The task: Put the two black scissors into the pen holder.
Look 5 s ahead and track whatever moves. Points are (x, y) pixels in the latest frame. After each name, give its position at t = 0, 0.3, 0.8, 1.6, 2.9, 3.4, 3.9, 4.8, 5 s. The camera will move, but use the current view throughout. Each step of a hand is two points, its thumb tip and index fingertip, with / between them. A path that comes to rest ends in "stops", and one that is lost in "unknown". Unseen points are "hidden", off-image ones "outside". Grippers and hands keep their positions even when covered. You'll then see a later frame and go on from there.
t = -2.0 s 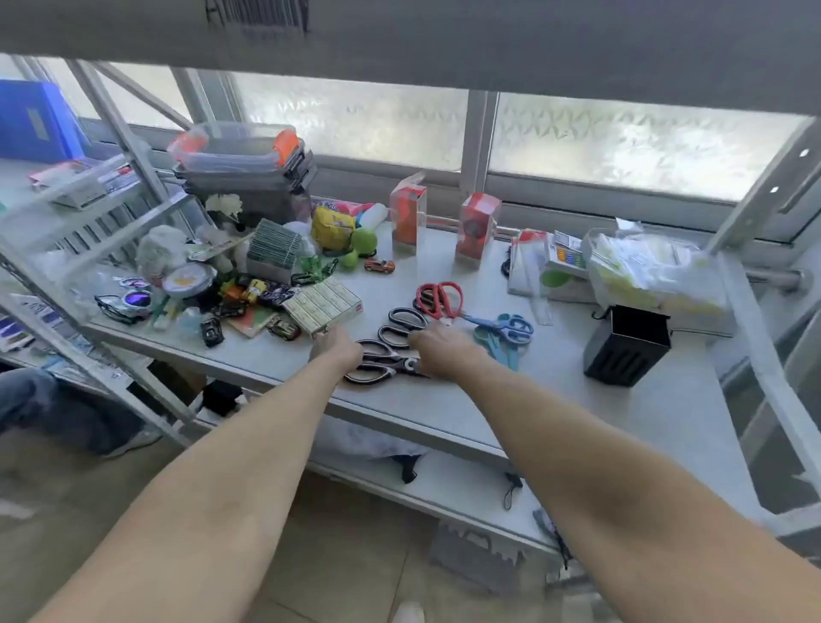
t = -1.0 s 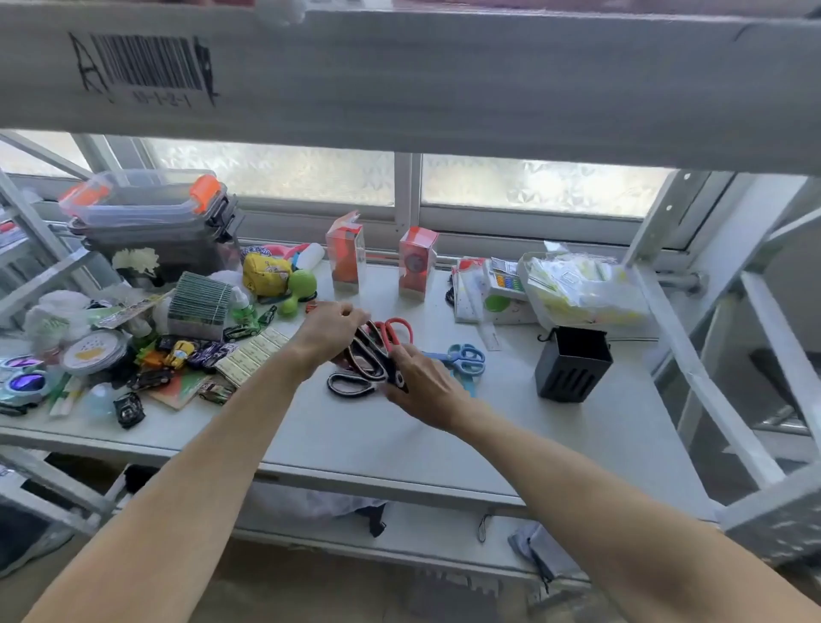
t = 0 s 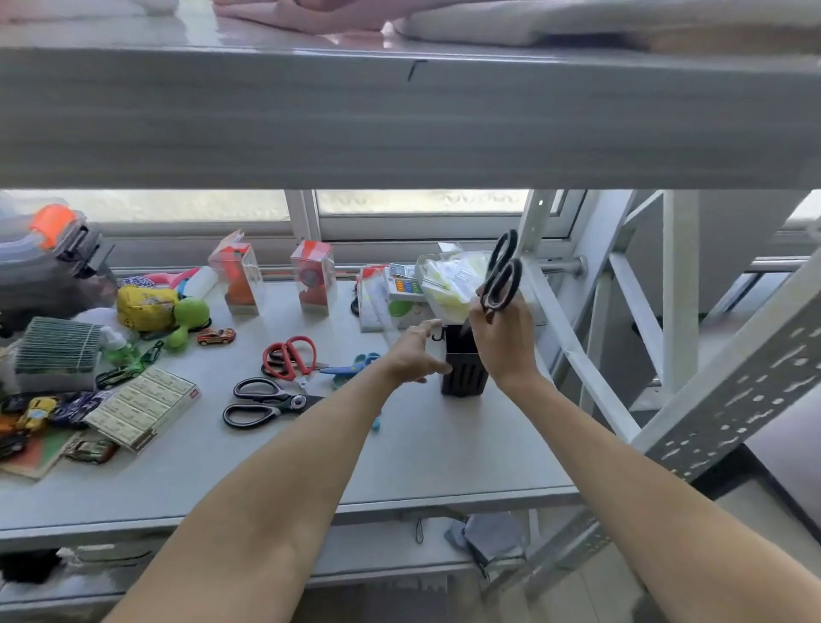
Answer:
large black scissors with white-lined handles: (496, 288) (457, 313) (442, 318) (432, 331) stops
large black scissors with white-lined handles: (272, 403) (272, 403) (272, 403) (298, 401) (355, 364) (519, 298) (458, 316) (446, 334) (446, 334)
left hand: (450, 370)/(442, 322) (450, 368)/(444, 334) (451, 366)/(445, 343) (271, 370)/(274, 361) (323, 315)/(332, 343) (438, 362)/(425, 319) (450, 366)/(450, 333) (346, 350)/(350, 334) (303, 359)/(303, 342)
right hand: (479, 301)/(477, 303) (451, 326)/(461, 321) (430, 325)/(452, 323) (325, 348)/(330, 354) (353, 391)/(356, 378) (488, 310)/(491, 302) (463, 337)/(468, 323) (449, 353)/(445, 373) (415, 354)/(415, 371)

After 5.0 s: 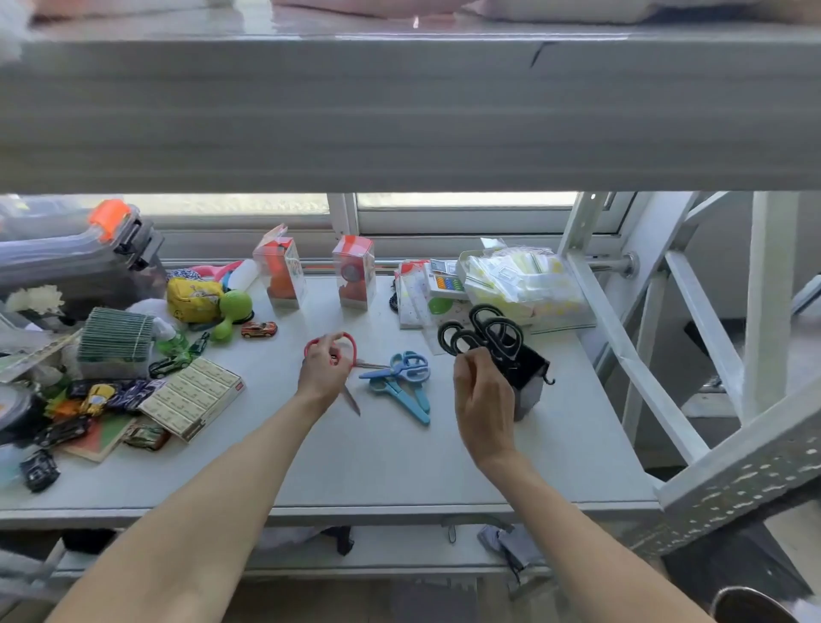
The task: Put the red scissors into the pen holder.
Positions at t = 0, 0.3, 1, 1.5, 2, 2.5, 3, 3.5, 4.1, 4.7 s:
red-handled scissors: (335, 364) (335, 364) (335, 364) (335, 364) (335, 364) (326, 363) (356, 356) (592, 384) (509, 331) (519, 343)
left hand: (346, 356)/(345, 339) (439, 370)/(448, 323) (495, 390)/(497, 384) (478, 392)/(475, 359) (304, 360)/(289, 341) (311, 351)/(309, 344) (374, 348)/(366, 339) (461, 370)/(456, 344) (490, 374)/(490, 363) (418, 351)/(428, 327)
right hand: (465, 357)/(463, 375) (474, 359)/(472, 373) (559, 374)/(550, 372) (562, 365)/(533, 383) (367, 395)/(359, 385) (353, 399)/(345, 379) (355, 388)/(362, 363) (542, 372)/(545, 368) (518, 351)/(513, 338) (548, 331)/(545, 287)

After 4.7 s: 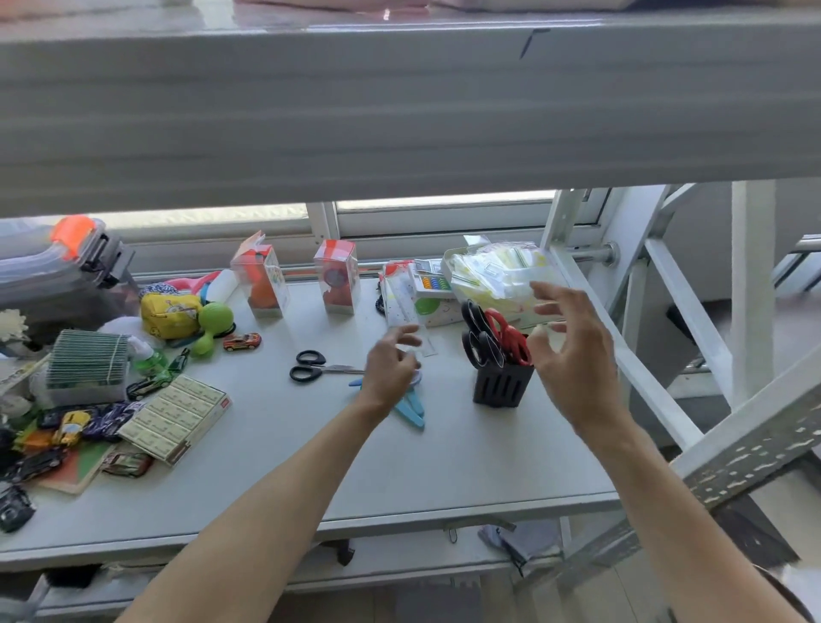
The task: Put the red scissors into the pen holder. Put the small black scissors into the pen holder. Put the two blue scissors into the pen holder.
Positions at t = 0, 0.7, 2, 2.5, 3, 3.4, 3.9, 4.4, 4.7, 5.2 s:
small black scissors: (322, 367) (310, 372) (351, 455) (611, 333) (527, 330) (535, 356) stops
small blue scissors: (390, 374) (390, 374) (390, 374) (390, 374) (390, 374) (390, 374) (390, 374) (394, 373) (395, 378) (430, 406)
left hand: (408, 354)/(417, 330) (291, 389)/(312, 366) (349, 422)/(341, 431) (471, 380)/(458, 351) (481, 373)/(481, 367) (487, 372)/(489, 366) (364, 377)/(357, 361) (372, 381)/(365, 379) (385, 381)/(378, 385) (402, 408)/(412, 416)
right hand: (539, 328)/(534, 283) (327, 386)/(323, 371) (360, 440)/(348, 435) (580, 330)/(578, 322) (518, 338)/(527, 347) (564, 349)/(526, 322) (478, 421)/(468, 414) (418, 377)/(424, 361) (417, 382)/(412, 373) (437, 396)/(434, 407)

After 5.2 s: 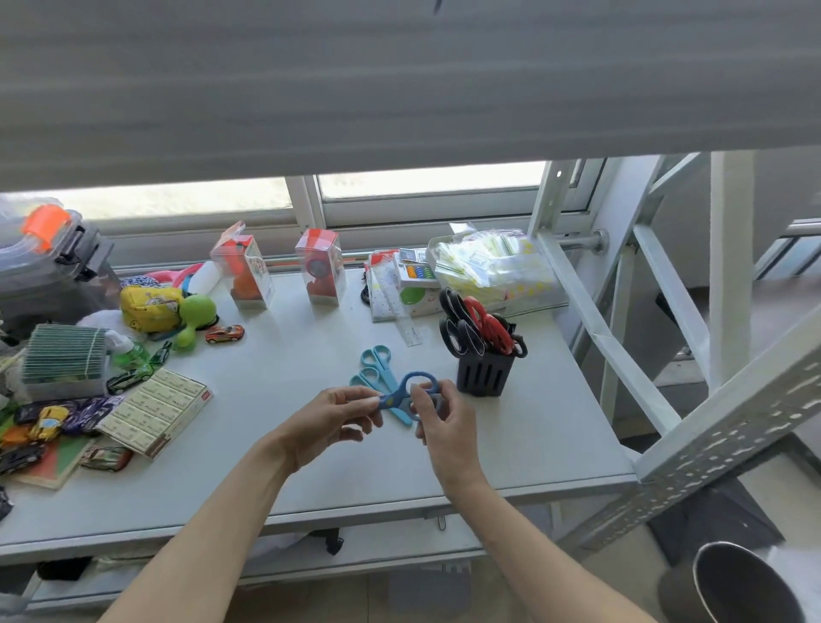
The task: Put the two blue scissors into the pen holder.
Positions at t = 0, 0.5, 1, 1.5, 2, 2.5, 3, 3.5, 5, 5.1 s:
small blue scissors: (408, 396) (591, 320) (507, 314) (516, 327) stops
small teal scissors: (377, 390) (377, 390) (377, 390) (377, 390) (376, 390) (472, 390) (593, 286) (518, 314) (509, 319) (509, 319)
small teal scissors: (382, 367) (382, 367) (382, 367) (382, 367) (382, 367) (382, 367) (382, 367) (382, 367) (412, 387) (439, 399)
left hand: (381, 398)/(391, 406) (465, 362)/(457, 339) (472, 355)/(465, 345) (360, 369)/(352, 349) (371, 388)/(360, 392) (405, 351)/(405, 365) (466, 367)/(462, 350) (470, 363)/(473, 352) (409, 359)/(412, 367) (429, 372)/(432, 385)
right hand: (415, 385)/(412, 397) (615, 310)/(600, 320) (514, 294)/(504, 318) (554, 383)/(533, 389) (393, 395)/(393, 388) (462, 399)/(465, 400) (580, 278)/(575, 283) (514, 284)/(514, 333) (405, 399)/(413, 386) (426, 404)/(430, 400)

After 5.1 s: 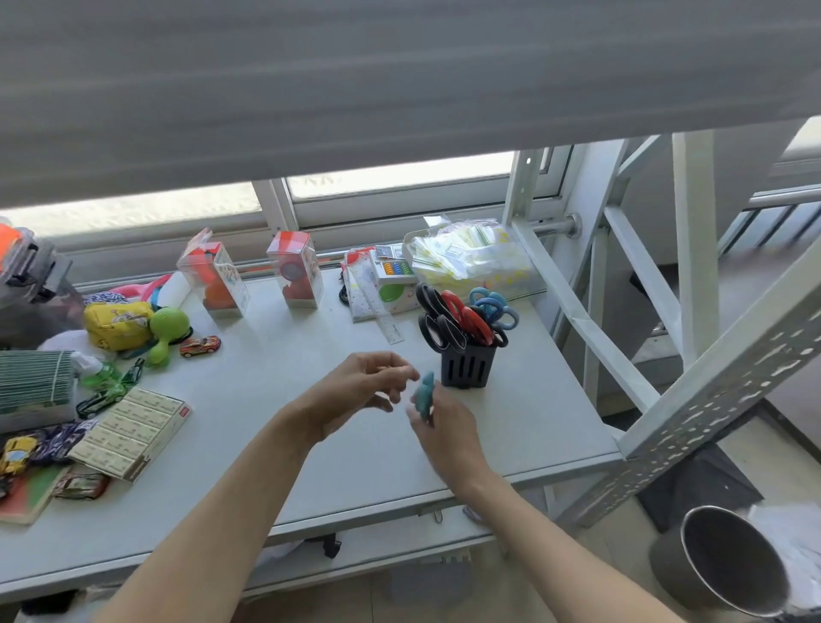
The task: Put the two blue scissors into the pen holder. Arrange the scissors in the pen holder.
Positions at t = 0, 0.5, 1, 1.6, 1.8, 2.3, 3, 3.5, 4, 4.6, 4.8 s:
large black scissors with white-lined handles: (437, 326) (437, 326) (437, 326) (437, 326) (437, 326) (435, 324) (439, 311) (436, 319) (424, 316) stops
large black scissors with white-lined handles: (448, 322) (448, 322) (448, 322) (448, 322) (448, 322) (444, 320) (448, 307) (443, 315) (434, 313) stops
red-handled scissors: (468, 321) (468, 321) (468, 321) (468, 321) (468, 321) (458, 318) (458, 310) (455, 319) (446, 316) stops
small blue scissors: (496, 316) (496, 316) (496, 316) (496, 316) (496, 316) (478, 316) (476, 315) (465, 305) (461, 316) stops
small teal scissors: (485, 306) (485, 306) (485, 306) (485, 306) (485, 306) (487, 313) (485, 317) (471, 303) (469, 320) stops
small teal scissors: (423, 396) (583, 345) (513, 269) (488, 301) (487, 304) (491, 305) (486, 312) (476, 302) (477, 317) stops
left hand: (412, 370)/(416, 382) (441, 351)/(431, 327) (462, 354)/(458, 337) (462, 358)/(465, 338) (458, 362)/(451, 332) (469, 359)/(466, 328) (481, 347)/(458, 306) (483, 362)/(445, 293) (474, 348)/(443, 301) stops
right hand: (412, 401)/(415, 397) (561, 329)/(558, 326) (498, 256)/(497, 278) (494, 276)/(475, 299) (523, 317)/(514, 297) (480, 335)/(486, 303) (481, 353)/(473, 279) (461, 317)/(463, 299) (475, 343)/(473, 313) (468, 348)/(461, 302) (474, 341)/(463, 305)

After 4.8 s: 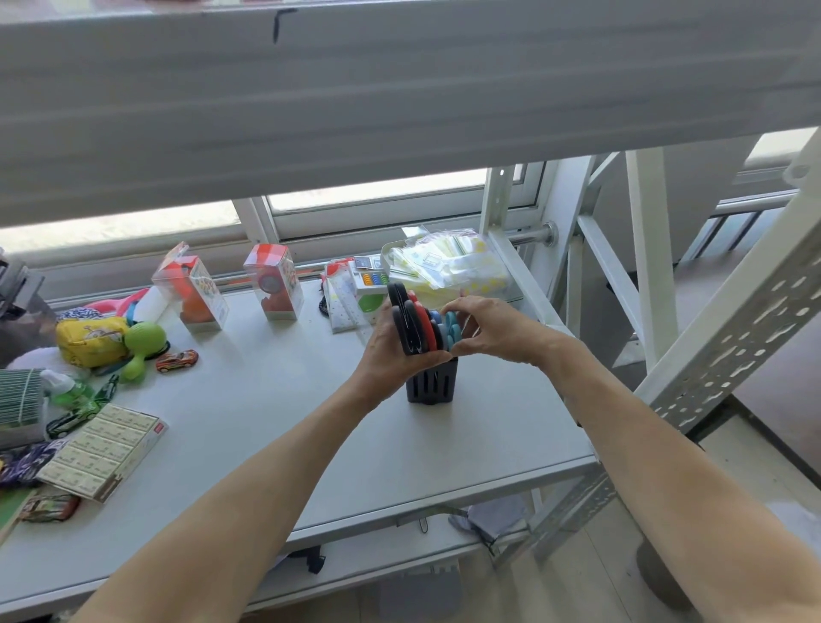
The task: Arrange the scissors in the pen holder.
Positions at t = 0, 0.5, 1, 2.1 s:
left hand: (450, 356)/(421, 310) (451, 356)/(426, 313) (442, 362)/(405, 282) (430, 397)/(403, 375)
right hand: (448, 350)/(437, 314) (445, 359)/(443, 342) (439, 356)/(427, 315) (445, 402)/(455, 373)

